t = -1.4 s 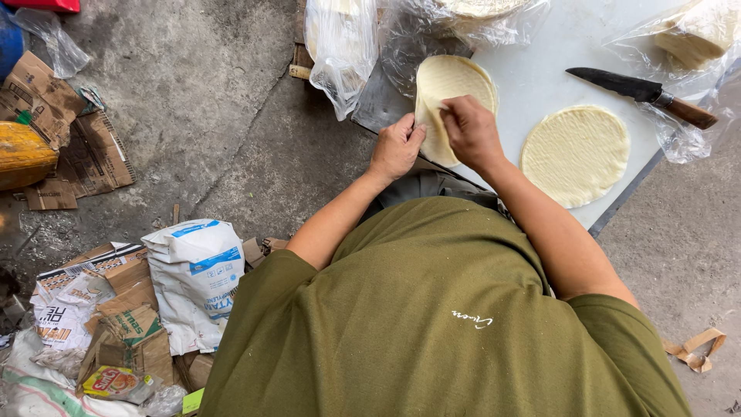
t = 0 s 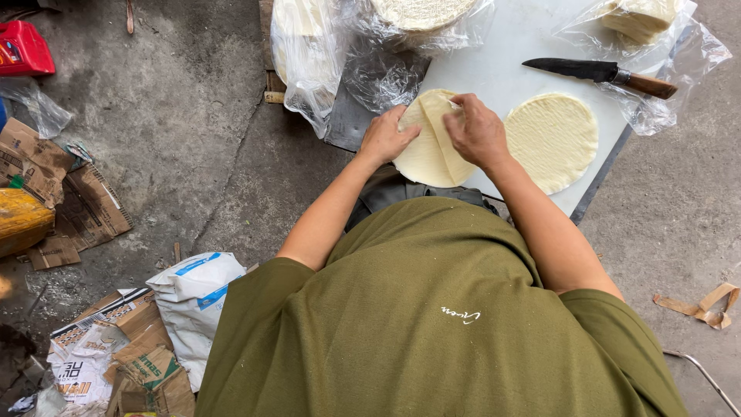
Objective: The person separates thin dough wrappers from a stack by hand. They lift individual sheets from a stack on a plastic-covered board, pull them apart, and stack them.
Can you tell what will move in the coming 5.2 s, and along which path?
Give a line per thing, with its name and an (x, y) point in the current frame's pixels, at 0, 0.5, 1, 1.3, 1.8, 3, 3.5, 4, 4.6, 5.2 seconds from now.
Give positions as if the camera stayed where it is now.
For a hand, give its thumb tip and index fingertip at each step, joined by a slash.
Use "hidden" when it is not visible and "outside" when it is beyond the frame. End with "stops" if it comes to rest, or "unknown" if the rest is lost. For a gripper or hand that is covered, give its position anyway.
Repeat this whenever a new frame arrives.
stack of round dough wrappers: (431, 141) (429, 150) (420, 135) (425, 137) (430, 135) (430, 132) (428, 133) (426, 132) (447, 128) (449, 125)
thin round dough wrapper: (447, 137) (455, 137) (481, 115) (514, 126) (613, 114) (562, 143) (557, 143) stops
left hand: (417, 126)/(409, 118) (411, 121)/(412, 115) (392, 124)/(396, 121) (395, 129)/(397, 126) (400, 125)/(401, 123) (401, 121)/(400, 119) (399, 122)/(397, 119) (397, 122)/(395, 120) (406, 131)/(420, 128) (412, 132)/(419, 130)
right hand: (444, 115)/(457, 103) (456, 116)/(462, 114) (509, 96)/(507, 105) (553, 98)/(552, 109) (647, 77)/(629, 94) (600, 134)/(603, 136) (586, 140)/(595, 137) (585, 150)/(614, 136) (439, 145)/(439, 137) (424, 151)/(430, 143)

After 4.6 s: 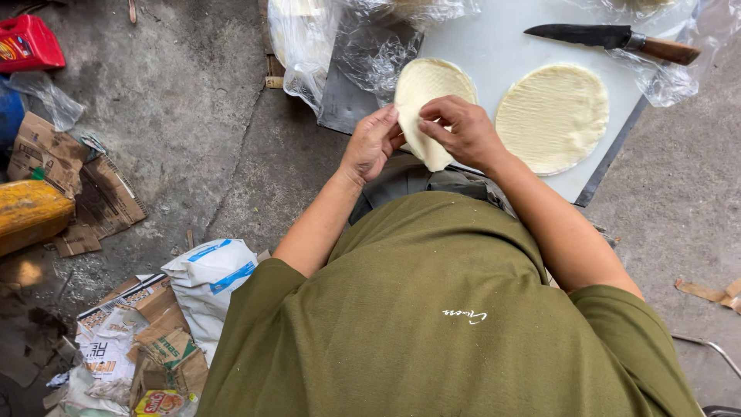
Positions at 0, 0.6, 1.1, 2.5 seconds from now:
left hand: (391, 113)/(406, 108) (398, 113)/(406, 111) (406, 115)/(412, 114) (409, 114)/(413, 117)
right hand: (424, 126)/(425, 118) (409, 132)/(416, 124) (415, 123)/(419, 121) (424, 116)/(425, 116)

